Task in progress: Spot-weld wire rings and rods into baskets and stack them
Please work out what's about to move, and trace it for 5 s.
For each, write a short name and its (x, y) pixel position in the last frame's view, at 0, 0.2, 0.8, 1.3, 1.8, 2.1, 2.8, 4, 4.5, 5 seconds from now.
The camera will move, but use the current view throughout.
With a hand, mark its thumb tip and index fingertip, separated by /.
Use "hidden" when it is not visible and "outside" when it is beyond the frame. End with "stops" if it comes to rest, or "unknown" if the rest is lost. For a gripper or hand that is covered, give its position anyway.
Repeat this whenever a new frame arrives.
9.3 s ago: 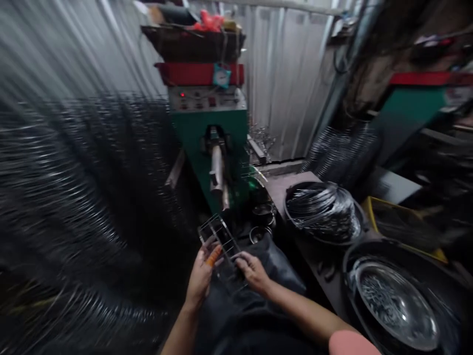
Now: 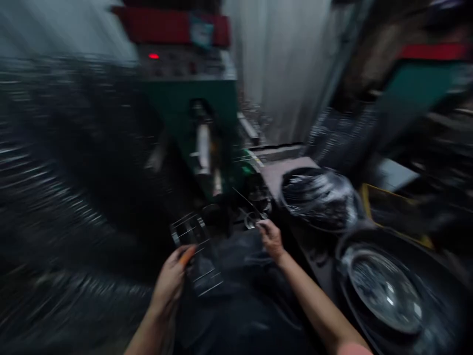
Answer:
round wire basket: (197, 254) (182, 258) (176, 262) (172, 263) (142, 255) (138, 253) (191, 229) (199, 217) stops
pair of curved wire handle rods: (256, 212) (223, 219) (205, 253) (226, 230) (222, 229) (227, 190) (221, 207) (225, 197) stops
left hand: (199, 241)/(198, 241) (169, 249)/(178, 250) (176, 251)/(180, 259) (168, 258)/(172, 265) (134, 265)/(139, 267) (143, 255)/(146, 260) (188, 214)/(188, 220) (196, 204)/(194, 207) (196, 201)/(196, 205) (197, 200)/(195, 205)
right hand: (256, 227)/(253, 227) (235, 233)/(232, 235) (202, 258)/(205, 260) (227, 210)/(231, 200) unknown

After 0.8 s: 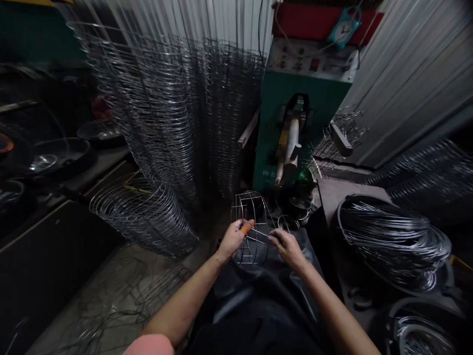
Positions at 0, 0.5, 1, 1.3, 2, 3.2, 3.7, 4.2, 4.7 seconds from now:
round wire basket: (250, 229) (249, 228) (242, 212) (234, 208) (265, 209) (270, 202) (268, 201) (268, 204) (269, 197)
pair of curved wire handle rods: (272, 235) (298, 226) (310, 225) (328, 193) (294, 203) (297, 196) (296, 194) (300, 198) (300, 190)
left hand: (255, 221)/(251, 228) (250, 223)/(246, 229) (240, 217)/(236, 219) (239, 212)/(234, 216) (268, 196)/(262, 200) (273, 190)/(267, 192) stops
right hand: (268, 237)/(269, 241) (302, 209)/(304, 201) unknown

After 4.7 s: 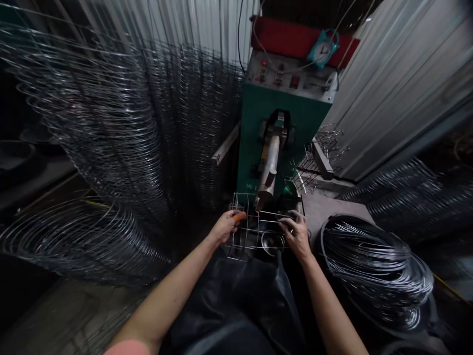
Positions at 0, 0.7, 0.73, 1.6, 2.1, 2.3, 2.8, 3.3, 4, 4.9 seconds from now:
round wire basket: (243, 227) (243, 224) (243, 224) (242, 222) (242, 225) (238, 234) (220, 255) (214, 283) (241, 235) (241, 232)
pair of curved wire handle rods: (279, 218) (276, 212) (276, 212) (275, 209) (276, 211) (273, 237) (290, 260) (269, 284) (280, 223) (283, 225)
left hand: (248, 214)/(243, 216) (247, 209)/(243, 211) (247, 209)/(243, 210) (249, 204)/(243, 206) (248, 209)/(242, 209) (240, 229)/(237, 230) (205, 251)/(208, 251) (212, 270)/(217, 259) (244, 217)/(245, 214) (243, 219)/(243, 214)
right hand: (280, 223)/(278, 222) (276, 218)/(274, 218) (276, 217)/(274, 217) (276, 213)/(273, 214) (274, 216)/(273, 218) (278, 238)/(277, 234) (317, 265)/(313, 252) (282, 282)/(276, 273) (287, 219)/(287, 220) (293, 219)/(290, 216)

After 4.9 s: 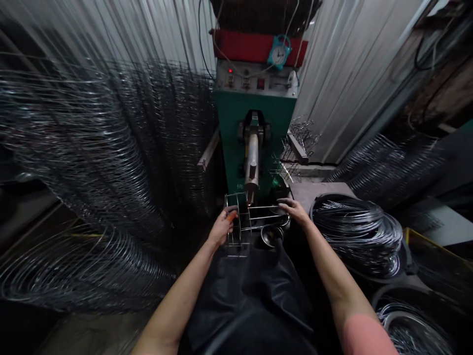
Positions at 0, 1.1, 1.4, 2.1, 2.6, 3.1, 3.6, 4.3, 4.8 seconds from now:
round wire basket: (237, 225) (236, 277) (233, 268) (234, 252) (238, 232) (242, 225) (242, 224) (242, 221) (240, 217)
pair of curved wire handle rods: (273, 211) (275, 216) (278, 223) (264, 233) (263, 213) (263, 205) (265, 205) (265, 201) (261, 195)
left hand: (236, 212)/(236, 208) (192, 271)/(206, 266) (233, 292)/(219, 267) (238, 262)/(224, 244) (239, 225)/(228, 216) (241, 213)/(230, 208) (240, 210)/(231, 206) (239, 209)/(232, 207) (237, 204)/(230, 203)
right hand: (281, 204)/(279, 202) (268, 304)/(261, 298) (260, 290)/(253, 286) (261, 235)/(260, 234) (259, 211)/(259, 213) (260, 202)/(260, 205) (260, 201)/(260, 201) (261, 203)/(265, 208) (257, 199)/(262, 202)

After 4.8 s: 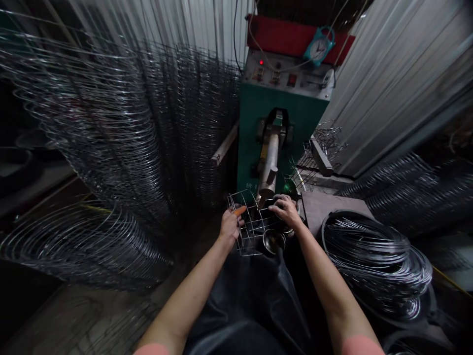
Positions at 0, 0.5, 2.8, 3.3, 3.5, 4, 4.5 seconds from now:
round wire basket: (248, 223) (247, 220) hidden hidden hidden (256, 341) outside
pair of curved wire handle rods: (273, 203) (274, 203) hidden (291, 250) (295, 248) (279, 267) (284, 218)

